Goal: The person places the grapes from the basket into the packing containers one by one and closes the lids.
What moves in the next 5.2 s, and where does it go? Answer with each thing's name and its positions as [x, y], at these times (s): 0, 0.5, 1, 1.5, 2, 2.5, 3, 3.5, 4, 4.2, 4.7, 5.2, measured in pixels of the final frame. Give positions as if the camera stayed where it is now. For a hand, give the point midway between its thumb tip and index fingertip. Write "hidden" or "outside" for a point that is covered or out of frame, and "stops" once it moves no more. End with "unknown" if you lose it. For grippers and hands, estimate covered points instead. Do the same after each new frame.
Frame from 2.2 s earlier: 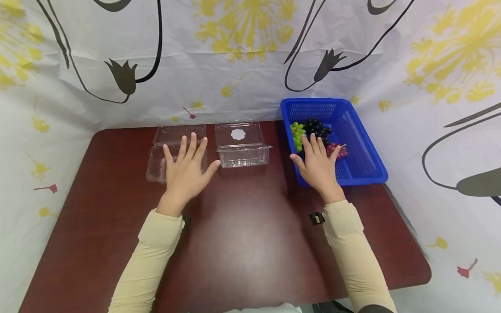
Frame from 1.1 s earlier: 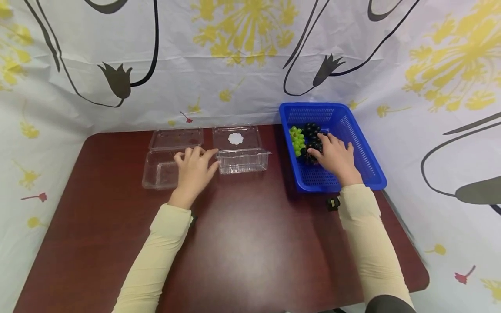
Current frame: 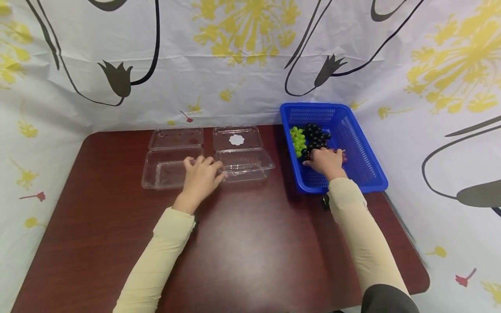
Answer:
bunch of black grapes: [308, 156] [307, 157] [307, 156] [308, 155] [312, 156] [314, 153] [310, 148] [285, 146] [251, 157] [241, 162] [238, 174] [243, 177]
left hand: [228, 172] [232, 181] [232, 188] [233, 188] [232, 188] [231, 188] [230, 188] [229, 186] [227, 183] stops
right hand: [313, 162] [310, 162] [311, 160] [315, 159] [324, 159] [332, 153] [330, 141] [303, 139] [268, 154] [258, 162] [255, 172] [261, 172]

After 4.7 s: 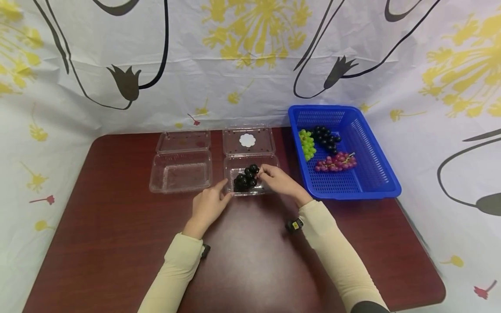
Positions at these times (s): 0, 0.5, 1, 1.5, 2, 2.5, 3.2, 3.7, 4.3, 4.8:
bunch of black grapes: [247, 178] [251, 181] [255, 182] stops
right hand: [264, 176] [270, 176] [279, 179] [275, 178] [274, 179] [282, 173] [354, 145] [351, 154] [353, 160] [347, 162]

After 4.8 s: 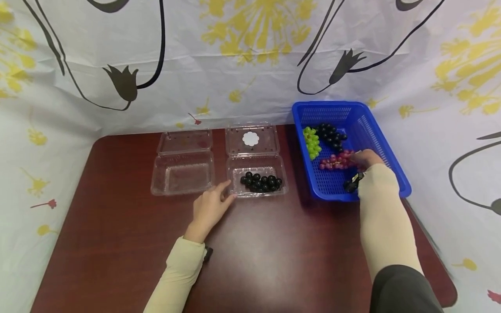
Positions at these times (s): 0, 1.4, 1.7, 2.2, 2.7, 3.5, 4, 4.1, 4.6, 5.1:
bunch of red grapes: [338, 161] [337, 162] [341, 159] [344, 141] [334, 116] [279, 146] [271, 160] [268, 163] [253, 167] [248, 168]
right hand: [354, 161] [354, 159] [356, 153] [360, 132] [353, 105] [290, 132] [273, 153] [270, 155] [254, 161] [250, 166]

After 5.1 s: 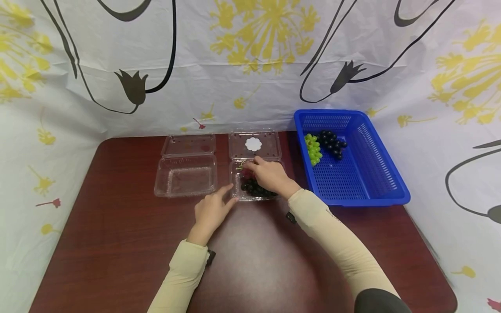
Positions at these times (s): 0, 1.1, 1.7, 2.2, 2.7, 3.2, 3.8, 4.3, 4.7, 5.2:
right hand: [253, 170] [254, 177] [255, 180] [254, 175] [279, 154] [283, 152] [283, 153] [286, 153] [289, 146] [289, 142]

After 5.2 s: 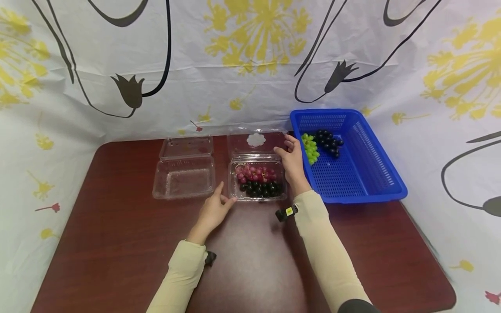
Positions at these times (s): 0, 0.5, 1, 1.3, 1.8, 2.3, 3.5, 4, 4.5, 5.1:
clear clamshell container with sticker: [257, 167] [257, 168] [257, 171] [257, 174] [257, 178] stops
left hand: [233, 189] [233, 189] [234, 189] [235, 191] [237, 195] [239, 196] [239, 196] [239, 200] [239, 200] [231, 196]
right hand: [286, 141] [292, 139] [292, 147] [291, 153] [291, 164] [291, 177] [291, 189] [288, 196] [287, 195] [299, 194]

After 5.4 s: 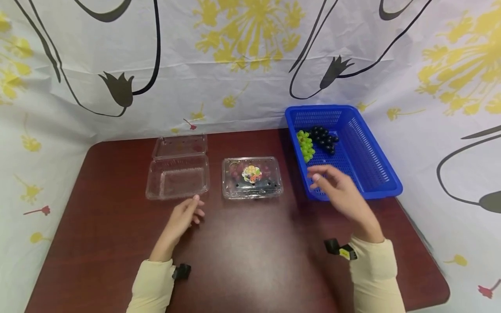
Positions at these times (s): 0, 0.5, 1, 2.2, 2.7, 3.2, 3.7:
bunch of green grapes: [306, 145] [306, 145] [306, 145] [305, 145] [305, 145] [306, 145] [312, 135]
left hand: [205, 200] [170, 203] [149, 204] [156, 197] stops
right hand: [315, 174] [332, 133] [320, 131] [313, 145] [307, 148] [309, 147] [320, 134]

